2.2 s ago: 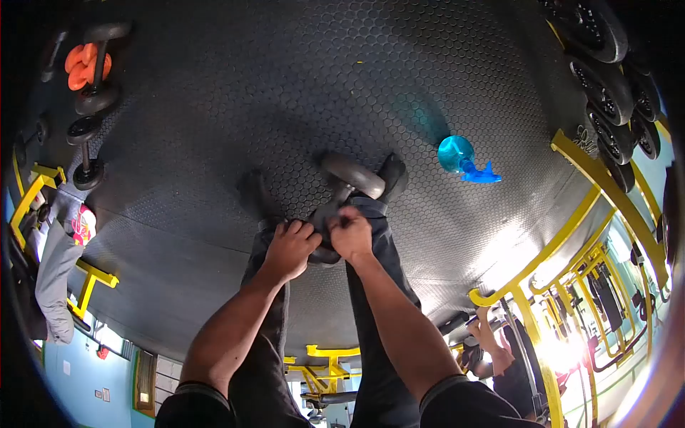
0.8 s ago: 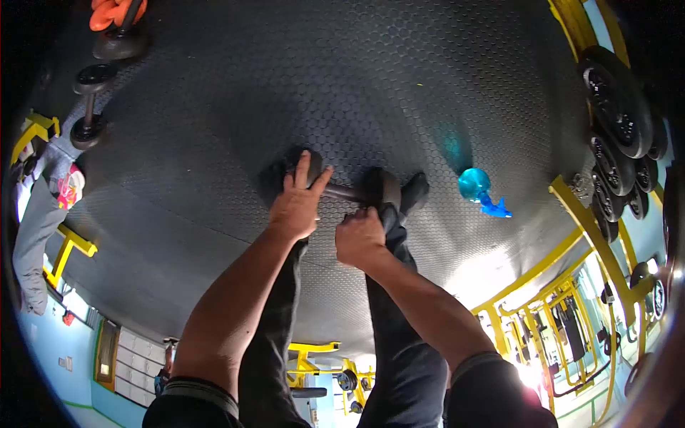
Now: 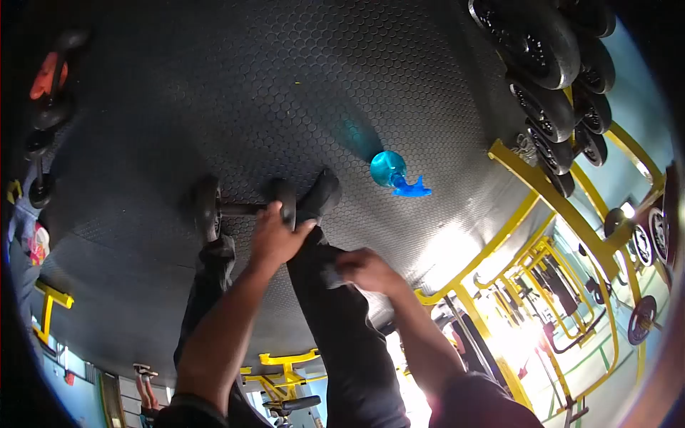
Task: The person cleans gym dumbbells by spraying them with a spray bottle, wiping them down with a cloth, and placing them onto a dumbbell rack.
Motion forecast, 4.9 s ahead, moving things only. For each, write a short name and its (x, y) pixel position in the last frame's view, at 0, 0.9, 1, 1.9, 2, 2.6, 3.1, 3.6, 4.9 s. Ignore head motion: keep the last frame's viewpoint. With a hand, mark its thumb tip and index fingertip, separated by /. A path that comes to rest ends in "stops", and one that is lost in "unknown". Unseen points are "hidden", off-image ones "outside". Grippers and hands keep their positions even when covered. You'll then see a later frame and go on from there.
black plate dumbbell: (243, 210) (308, 207) (305, 203) (279, 178) (278, 183) (279, 187) (279, 187) (279, 187) (265, 222)
gray and blue cloth: (334, 275) (304, 176) (305, 181) (274, 208) (284, 220) (318, 210) (337, 247) (242, 199) (220, 288)
left hand: (304, 227)/(276, 202) (299, 237)/(290, 210) (297, 231)/(291, 203) (246, 223)/(231, 207) (249, 239)/(231, 222) (215, 256)/(201, 234) (181, 254)/(171, 235) (180, 245)/(174, 230) (249, 276)/(235, 241)
right hand: (339, 279)/(337, 277) (307, 183)/(298, 167) (298, 169)/(289, 165) (248, 252)/(250, 221) (261, 264)/(262, 235) (288, 253)/(286, 223) (305, 259)/(310, 250) (206, 246)/(217, 230) (264, 205)/(261, 215)

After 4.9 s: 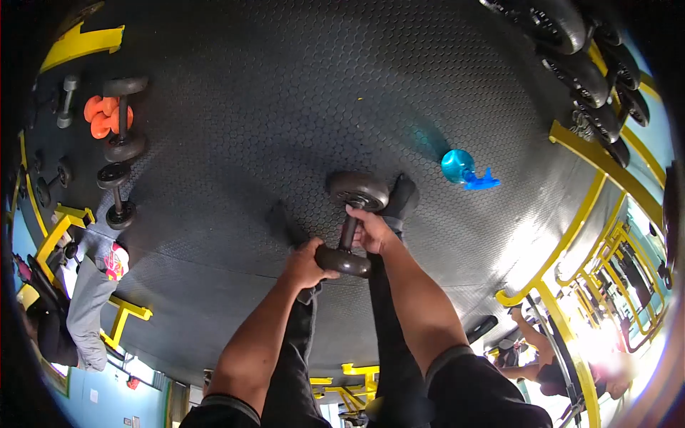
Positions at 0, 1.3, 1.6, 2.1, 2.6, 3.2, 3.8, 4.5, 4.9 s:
black plate dumbbell: (349, 227) (597, 303) (666, 249) hidden (625, 72) (533, 0) stops
worn black plate dumbbell: (123, 118) (123, 118) (123, 118) (123, 118) (123, 118) (123, 118) (123, 118) (124, 115) (137, 105)
gray and blue cloth: (308, 289) hidden hidden hidden hidden hidden hidden (223, 336) (249, 324)

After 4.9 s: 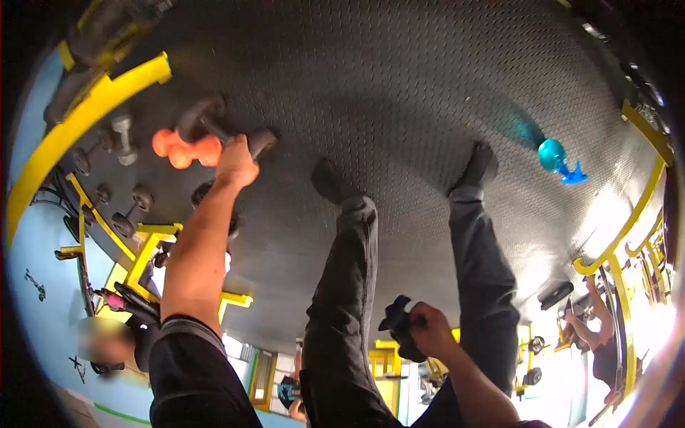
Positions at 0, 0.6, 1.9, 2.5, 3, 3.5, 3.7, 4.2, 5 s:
worn black plate dumbbell: (227, 134) (462, 156) (475, 173) stops
gray and blue cloth: (401, 326) (500, 293) (486, 288) (502, 326) (460, 380) (459, 332) (453, 290) (445, 271) (474, 269)
blue spray bottle: (557, 159) (557, 159) (557, 159) (561, 319) (515, 371) (503, 322) (500, 285) (491, 280) (557, 183)
left hand: (250, 161)/(242, 141) (450, 178)/(442, 168) (495, 283)/(487, 281) (521, 320)/(533, 264) (482, 379)/(493, 351) (494, 324)/(472, 299) (475, 275)/(451, 246) (467, 261)/(441, 224) (489, 273)/(462, 244)
right hand: (411, 328)/(409, 321) (510, 286)/(514, 283) (568, 182)/(565, 188) (554, 345)/(564, 341) (502, 370)/(505, 342) (502, 317)/(500, 287) (496, 271)/(497, 245) (483, 272)/(490, 238) (561, 184)/(583, 175)

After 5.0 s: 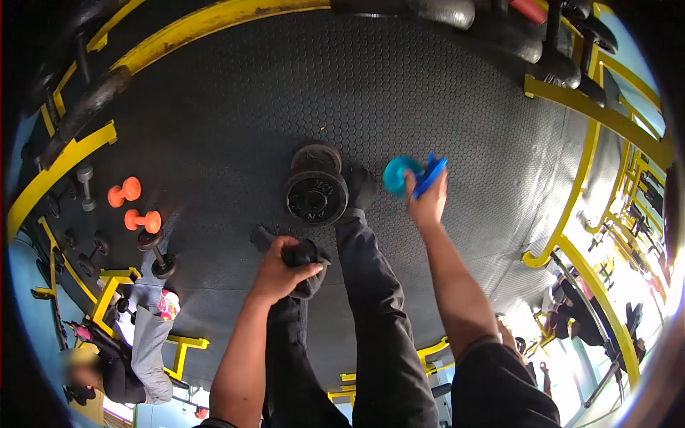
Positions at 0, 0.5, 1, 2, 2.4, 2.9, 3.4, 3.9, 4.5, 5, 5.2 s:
gray and blue cloth: (306, 265) (332, 264) (337, 193) (320, 206) (319, 214) (330, 203) (336, 177) (301, 205) (345, 208) (339, 158) (372, 160)
blue spray bottle: (408, 175) (409, 148) stops
left hand: (318, 266)/(296, 246) (337, 263)/(316, 252) (284, 253)/(282, 232) (248, 294)/(218, 242) (273, 288)/(242, 230) (283, 263)/(252, 214) (279, 254)/(265, 206) (265, 259)/(248, 215) (284, 247)/(267, 213) (320, 174)/(306, 157) (330, 169)/(316, 172)
right hand: (405, 175)/(437, 159) (402, 173)/(426, 158) (321, 222)/(335, 201) (287, 223)/(299, 194) (305, 230)/(311, 212) (324, 230)/(320, 213) (267, 201)/(265, 179) (308, 234)/(306, 221) (352, 216)/(346, 210) (350, 171)/(347, 162) (373, 178)/(374, 164)

